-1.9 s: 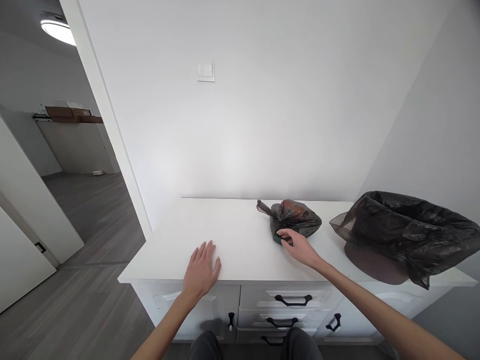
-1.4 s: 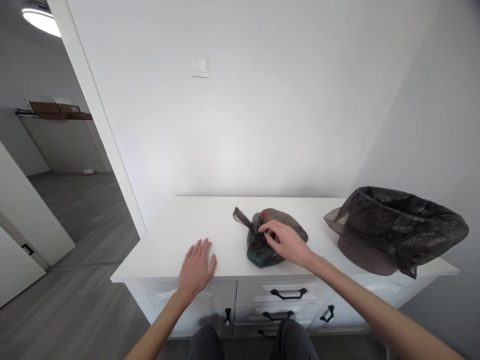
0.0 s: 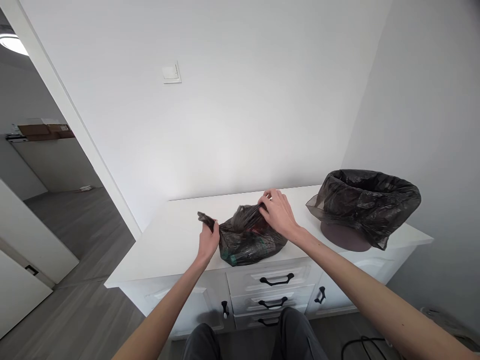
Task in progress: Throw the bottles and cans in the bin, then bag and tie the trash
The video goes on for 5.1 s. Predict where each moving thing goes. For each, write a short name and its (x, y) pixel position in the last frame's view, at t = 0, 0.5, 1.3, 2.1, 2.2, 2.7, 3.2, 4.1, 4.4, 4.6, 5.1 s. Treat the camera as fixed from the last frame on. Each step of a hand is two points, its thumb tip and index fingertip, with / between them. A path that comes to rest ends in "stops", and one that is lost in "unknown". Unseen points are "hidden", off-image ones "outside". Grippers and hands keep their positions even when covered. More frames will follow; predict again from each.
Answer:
loose black plastic bag: (251, 237) (252, 224) (252, 244) (251, 230) (252, 230) (248, 234) (249, 235) (252, 233) (252, 233) (249, 236) (249, 237)
clear bottle with teal cap: hidden hidden (252, 254) (251, 238) (249, 236) (186, 200) (183, 207) stops
clear bottle with teal cap: hidden hidden hidden hidden hidden (234, 238) (234, 238) (236, 241) (222, 224) (178, 219) (164, 221)
left hand: (218, 221)/(216, 223) (223, 232)/(222, 222) (228, 263)/(229, 264) (237, 246)/(235, 240) (235, 242)/(232, 237) (180, 188)/(171, 186) (185, 193)/(176, 191) (227, 242)/(222, 239) (214, 216)/(208, 211) (162, 184)/(160, 187) (161, 204)/(154, 201)
right hand: (265, 205)/(260, 203) (249, 225)/(236, 220) (275, 274)/(273, 268) (272, 253)/(270, 251) (274, 247)/(271, 248) (279, 234)/(276, 238) stops

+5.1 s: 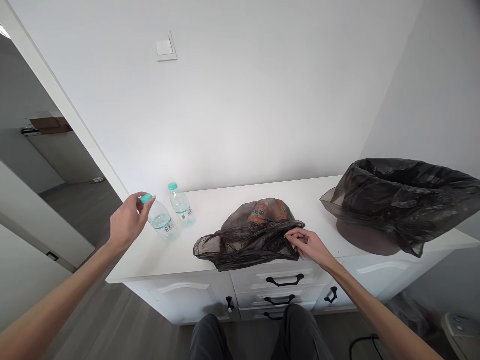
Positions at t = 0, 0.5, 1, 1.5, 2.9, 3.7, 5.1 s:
loose black plastic bag: (253, 236) (252, 235) (258, 229) (260, 226) (252, 235) (267, 223) (257, 233)
orange soda can: hidden hidden hidden (261, 217) (157, 240) stops
orange soda can: hidden hidden hidden hidden (276, 211) (286, 206) (187, 232)
left hand: (153, 200)/(147, 197) (174, 209)/(165, 197) (249, 231)/(249, 228) (265, 221)/(255, 205) (160, 235)/(136, 220) (275, 207)/(293, 201) (200, 228)/(186, 223)
right hand: (287, 236)/(286, 238) (287, 235)/(286, 238) (288, 231)/(288, 220) (290, 230)/(288, 217) (287, 235)/(286, 225) (291, 222)/(298, 208) (288, 232)/(292, 219)

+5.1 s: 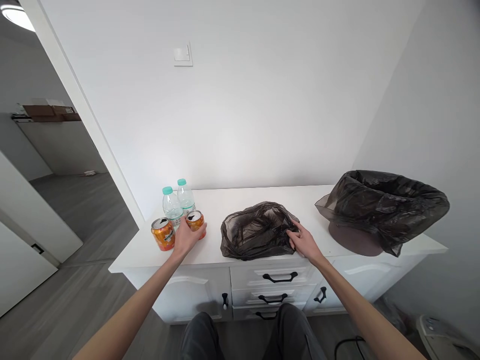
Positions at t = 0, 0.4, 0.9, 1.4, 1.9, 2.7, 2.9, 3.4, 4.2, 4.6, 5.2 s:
loose black plastic bag: (257, 232) (257, 233) (257, 231) (255, 232) (261, 236) (239, 273) (242, 262) (267, 213) (253, 259) (255, 282) (237, 292)
left hand: (206, 223)/(192, 218) (203, 234)/(180, 219) (215, 235)/(209, 229) (211, 227)/(207, 228) (228, 224)/(224, 223) (203, 259)/(194, 243) (215, 235)/(214, 235) (200, 210)/(205, 210) (190, 258)/(204, 254) (186, 268)/(201, 265) (189, 265)/(201, 263)
right hand: (286, 231)/(289, 220) (286, 232)/(289, 221) (289, 232)/(289, 220) (291, 231)/(287, 224) (297, 229)/(300, 226) (277, 265)/(288, 277) (295, 221)/(304, 230) (342, 235)/(356, 242) (290, 218)/(292, 218) (269, 226)/(263, 227) (265, 254)/(264, 253)

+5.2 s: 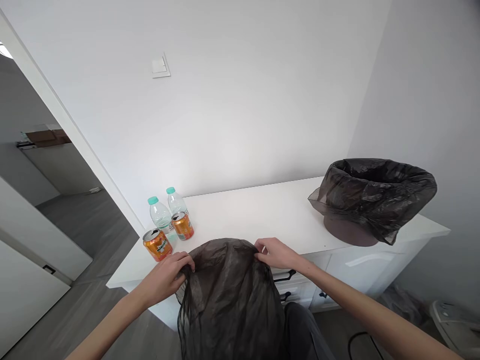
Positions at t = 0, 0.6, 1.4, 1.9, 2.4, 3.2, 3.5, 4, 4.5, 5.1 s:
loose black plastic bag: (229, 298) (245, 272) (239, 290) (243, 272) (248, 247) (246, 248) (246, 240) (250, 221) (255, 223) (258, 234)
left hand: (180, 275)/(193, 271) (203, 273)/(209, 230) (201, 254)/(194, 262) (210, 220)/(207, 218) (245, 236)/(258, 224) (210, 272)/(228, 263) (212, 236)/(216, 236) (258, 234)/(269, 221) (255, 226)/(261, 211) (251, 237)/(255, 226)
right hand: (256, 256)/(256, 255) (272, 210)/(266, 211) (263, 217)/(261, 219) (283, 225)/(283, 221) (284, 218)/(285, 214) (295, 273)/(280, 241) (290, 247)/(289, 249) (284, 226)/(286, 234) (286, 231)/(286, 227) (292, 251)/(293, 245)

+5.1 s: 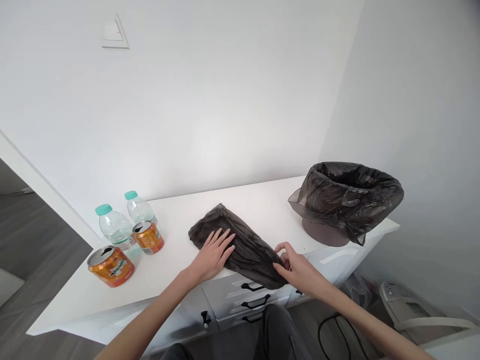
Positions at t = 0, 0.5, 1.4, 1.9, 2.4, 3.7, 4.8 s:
loose black plastic bag: (239, 246) (227, 258) (233, 259) (228, 252) (229, 255) (279, 200) (287, 199)
small bin with black liner: (346, 203) (346, 203) (346, 203) (346, 203) (346, 203) (346, 203) (305, 211)
left hand: (231, 250)/(235, 236) (229, 287)/(232, 291) (212, 258)/(216, 255) (224, 269)/(228, 248) (198, 259)/(203, 245) (201, 255)/(203, 247) (194, 263)/(197, 256)
right hand: (275, 264)/(276, 256) (227, 229)/(230, 229) (250, 251)/(248, 253) (241, 239)/(244, 238) (248, 248)/(250, 244) (267, 207)/(272, 202) (306, 201)/(309, 200)

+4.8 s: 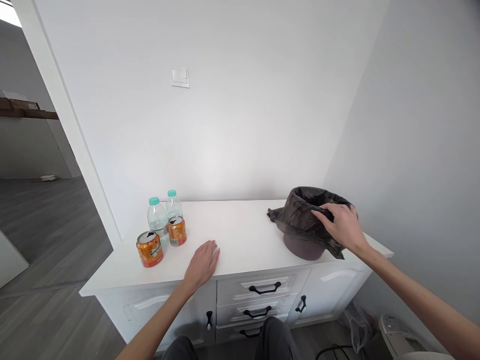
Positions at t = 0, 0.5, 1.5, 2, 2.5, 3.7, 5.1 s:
clear bottle with teal cap: (174, 207) (174, 207) (198, 184) (249, 189) hidden hidden hidden
small bin with black liner: (313, 223) (255, 219) stops
left hand: (219, 251)/(219, 248) (201, 264)/(207, 256) (206, 175)/(202, 168) (260, 178)/(258, 172) (261, 188)/(257, 192) (160, 206)/(156, 200) (188, 232)/(189, 222)
right hand: (316, 211)/(317, 212) (266, 218)/(265, 206) (290, 237)/(290, 234) (290, 239)/(290, 236) (291, 241)/(290, 238) (288, 246)/(288, 244) (288, 246)/(287, 244)

